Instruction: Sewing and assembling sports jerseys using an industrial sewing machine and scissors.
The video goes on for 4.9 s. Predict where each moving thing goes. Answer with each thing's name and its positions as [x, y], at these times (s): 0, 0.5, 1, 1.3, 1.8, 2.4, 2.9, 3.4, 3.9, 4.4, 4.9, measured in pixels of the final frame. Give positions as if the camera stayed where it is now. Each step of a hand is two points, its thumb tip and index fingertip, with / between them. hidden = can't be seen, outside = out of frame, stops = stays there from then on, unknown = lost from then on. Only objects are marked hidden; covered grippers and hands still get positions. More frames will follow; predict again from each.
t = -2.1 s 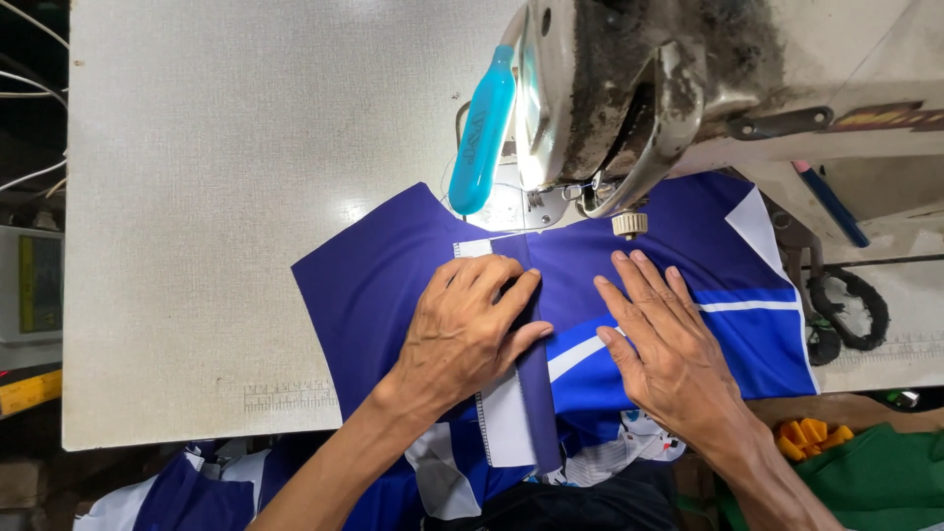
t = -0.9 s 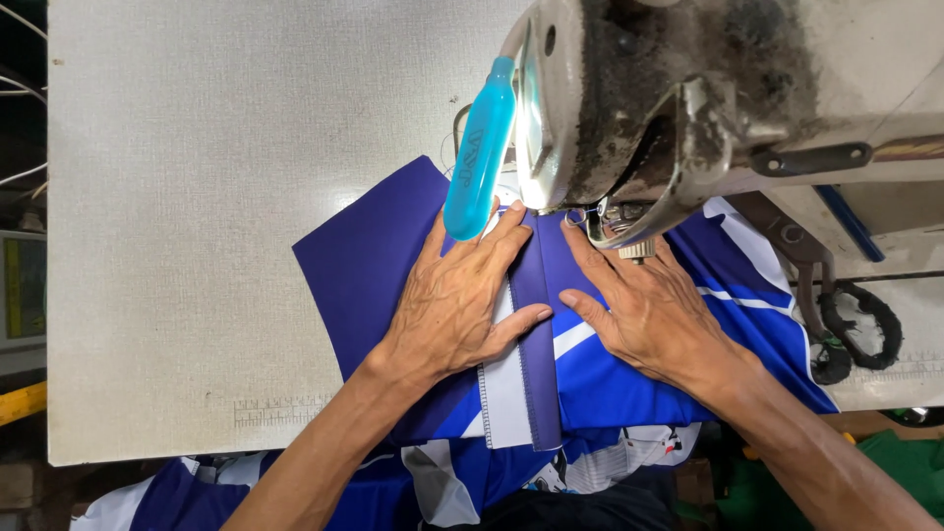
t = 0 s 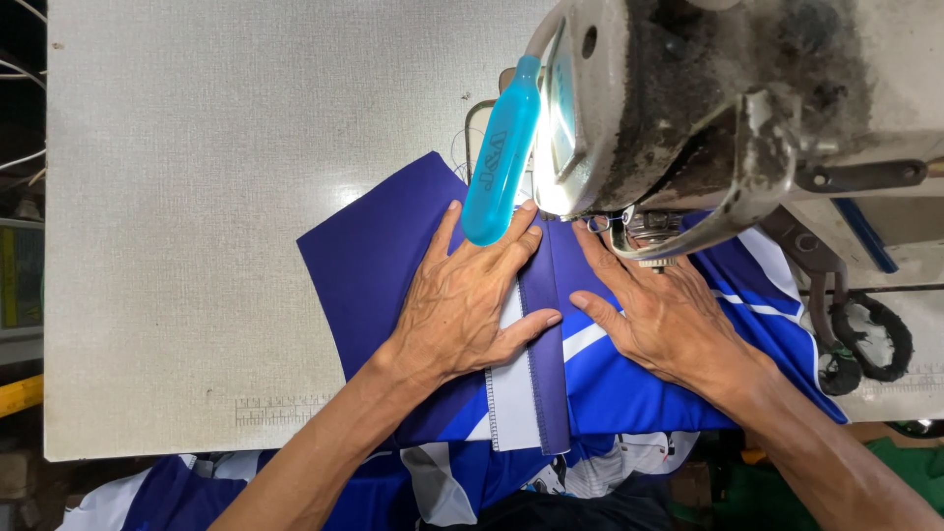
blue and purple jersey panel: [568, 336] [570, 335] [569, 331] [566, 321] [556, 334] [563, 351] [563, 356] [561, 343] [564, 343] [559, 332] [553, 307]
left hand: [560, 315]/[539, 227] [559, 313]/[538, 224] [558, 313]/[536, 221] [555, 298]/[537, 206] [543, 331]/[557, 272] [531, 381]/[550, 354] [553, 393]/[537, 389] [553, 391]/[560, 330] [549, 349]/[550, 284] [544, 359]/[536, 277] [538, 321]/[529, 241]
right hand: [576, 298]/[580, 224] [577, 297]/[580, 221] [576, 294]/[579, 218] [575, 284]/[580, 212] [605, 379]/[562, 355] [611, 391]/[575, 382] [609, 390]/[562, 403] [610, 391]/[565, 373] [609, 401]/[564, 391] [611, 393]/[563, 383] [614, 349]/[557, 346]

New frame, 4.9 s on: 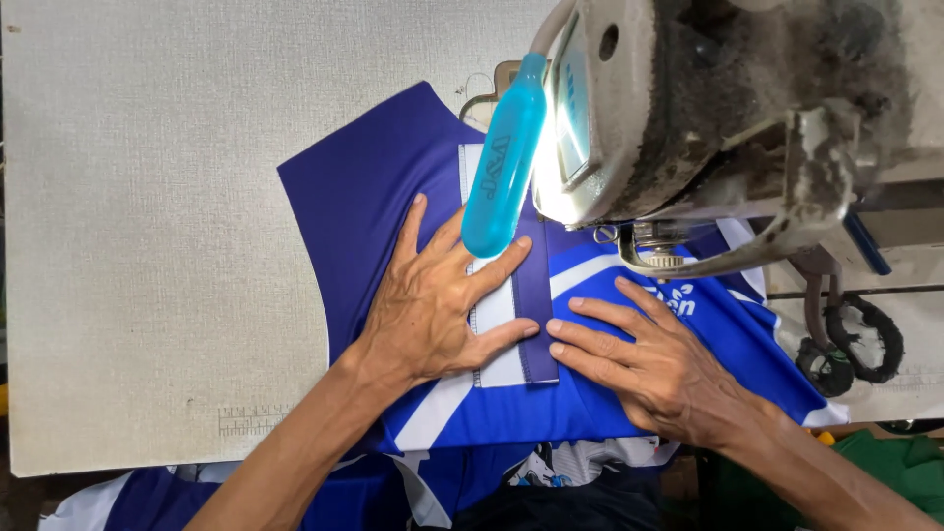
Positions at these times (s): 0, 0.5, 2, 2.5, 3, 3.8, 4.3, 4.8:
blue and purple jersey panel: [552, 313] [540, 290] [555, 291] stops
blue marking pencil with pink tip: [864, 242] [864, 242] [841, 241] [683, 271] [598, 239] [588, 241] [596, 240] [816, 299]
left hand: [536, 326]/[527, 244] [532, 276]/[517, 199] [533, 279]/[527, 288] [518, 284]/[519, 295] [537, 292]/[523, 295] [533, 293]/[524, 294] [531, 295]/[523, 294] [524, 285]/[524, 291]
right hand: [613, 355]/[556, 352] [604, 300]/[550, 297] [859, 251]/[862, 241] [646, 291]/[639, 268] [578, 243]/[578, 231] [562, 243]/[564, 229] [581, 236]/[584, 224] [766, 270]/[759, 246]

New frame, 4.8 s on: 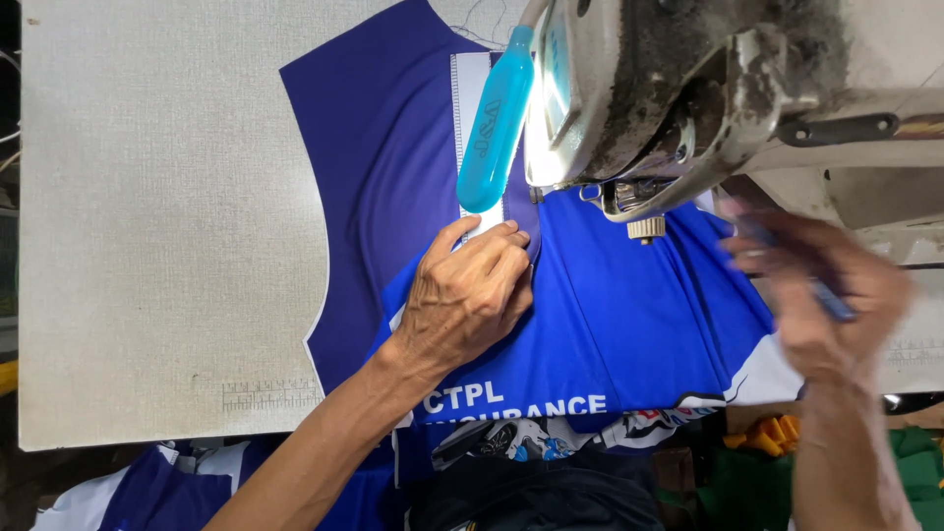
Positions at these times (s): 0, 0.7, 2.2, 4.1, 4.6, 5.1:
blue marking pencil with pink tip: [789, 263] [847, 223] stops
left hand: [517, 260]/[518, 266] [532, 245]/[535, 242] [526, 236]/[512, 212] [529, 215]/[519, 198] [529, 215]/[516, 179] [521, 261]/[517, 201]
right hand: [746, 244]/[740, 221] [591, 273]/[576, 236] [586, 245]/[560, 204] unknown

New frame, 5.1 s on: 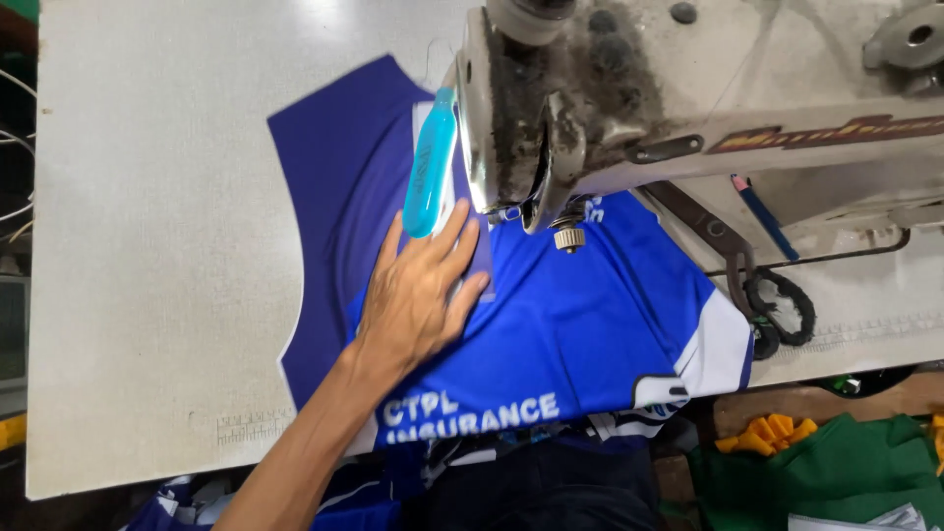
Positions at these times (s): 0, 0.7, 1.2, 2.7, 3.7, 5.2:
blue and purple jersey panel: [499, 295] [488, 340] [472, 338] [366, 381] [368, 367] [400, 359]
large scissors with black wrapped handles: [727, 240] [729, 231] [580, 383] [577, 400] [604, 340] [543, 416]
left hand: [485, 277]/[477, 225] [481, 335]/[465, 333] [465, 333]/[465, 346] [368, 401]/[357, 414] [477, 405]/[454, 394] [490, 413]/[477, 384]
right hand: [857, 244]/[869, 229] [737, 246]/[741, 236] [534, 395]/[552, 397] [527, 404]/[547, 385] [545, 345]/[569, 303] [536, 412]/[536, 427]

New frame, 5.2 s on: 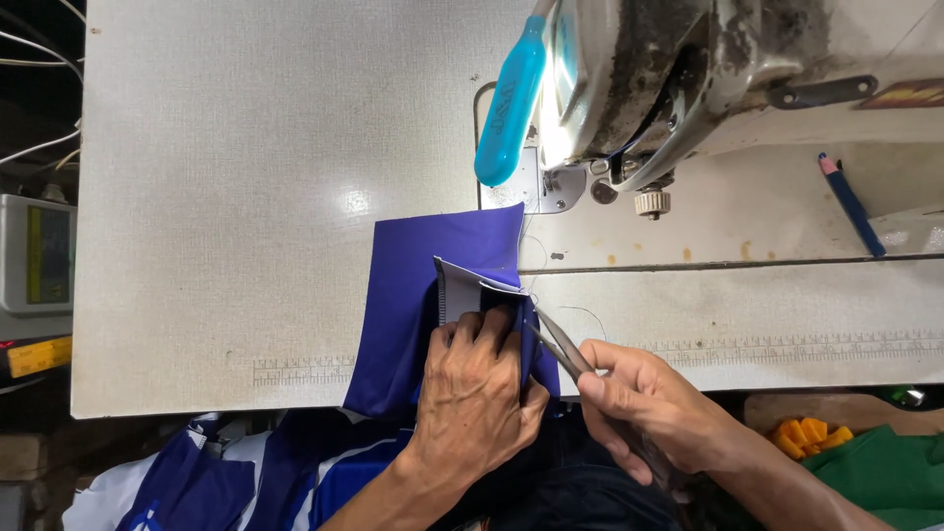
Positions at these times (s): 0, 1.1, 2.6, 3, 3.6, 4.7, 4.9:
blue and purple jersey panel: [440, 317] [446, 314] [517, 460] [303, 283] [377, 203] [364, 214] [370, 212]
large scissors with black wrapped handles: [593, 386] [809, 254] stops
left hand: [528, 380]/[518, 349] [559, 374]/[515, 318] unknown
right hand: [582, 382]/[577, 399] [603, 297]/[613, 237] outside/[564, 525] [505, 341]/[511, 339] [547, 287]/[558, 241] [525, 330]/[517, 317] [527, 330]/[517, 311]

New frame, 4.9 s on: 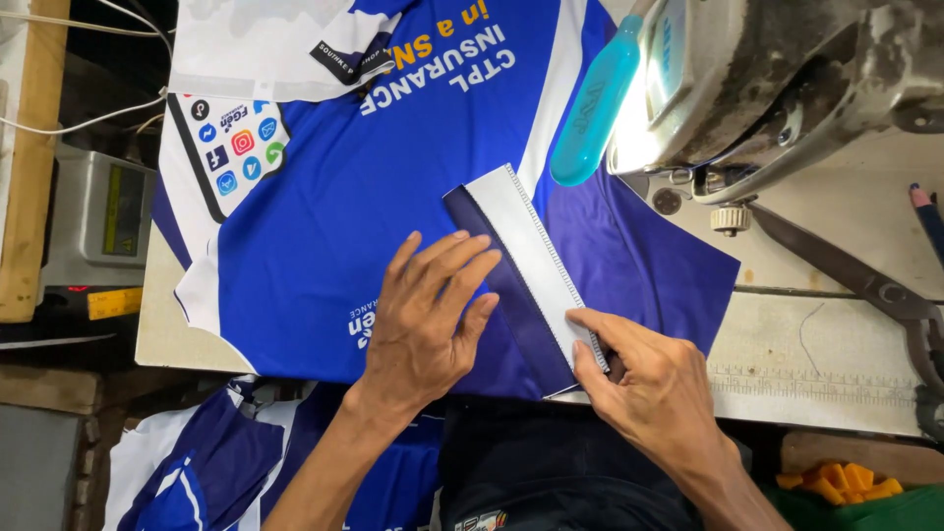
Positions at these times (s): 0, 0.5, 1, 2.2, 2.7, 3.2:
blue and purple jersey panel: [438, 207] [434, 206] [436, 211] [435, 194] [427, 202] [416, 213]
large scissors with black wrapped handles: [891, 295] [891, 295] [891, 295] [907, 292] [735, 478] [638, 481]
left hand: [499, 295]/[504, 264] [480, 311]/[490, 326] [522, 310]/[492, 261] [526, 308]/[495, 218] [522, 318]/[503, 229] [521, 322]/[500, 232]
right hand: [580, 341]/[572, 320] [579, 342]/[567, 314] [578, 335]/[566, 309] outside outside outside

